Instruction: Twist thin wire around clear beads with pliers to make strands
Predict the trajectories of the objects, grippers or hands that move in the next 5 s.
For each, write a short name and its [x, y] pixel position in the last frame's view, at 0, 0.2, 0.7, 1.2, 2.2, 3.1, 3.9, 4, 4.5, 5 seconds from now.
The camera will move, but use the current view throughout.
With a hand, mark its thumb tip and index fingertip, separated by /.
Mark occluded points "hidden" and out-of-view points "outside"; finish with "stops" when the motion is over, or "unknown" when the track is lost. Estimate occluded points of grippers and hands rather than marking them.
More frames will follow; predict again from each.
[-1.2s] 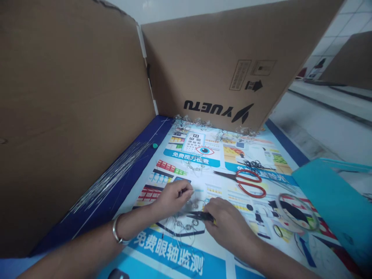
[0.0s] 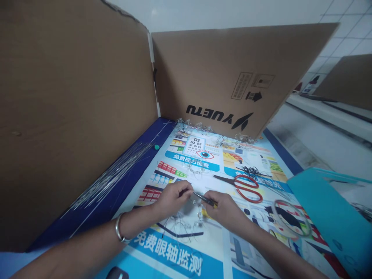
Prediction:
small dark pliers with yellow handles: [207, 200] [207, 201] [206, 203] [210, 204] [205, 206] [204, 207] [205, 209] [205, 209] [204, 208] [204, 205]
thin wire strand with clear beads: [194, 211] [192, 212] [190, 213] [189, 213] [190, 217] stops
right hand: [205, 203]/[206, 208] [205, 204]/[205, 209] [203, 204]/[204, 209] [208, 205]/[207, 210] [213, 210]/[210, 211] [213, 210]/[211, 213] [212, 212]/[211, 216] [212, 212]/[211, 216] [213, 211]/[211, 215] [214, 209]/[211, 211]

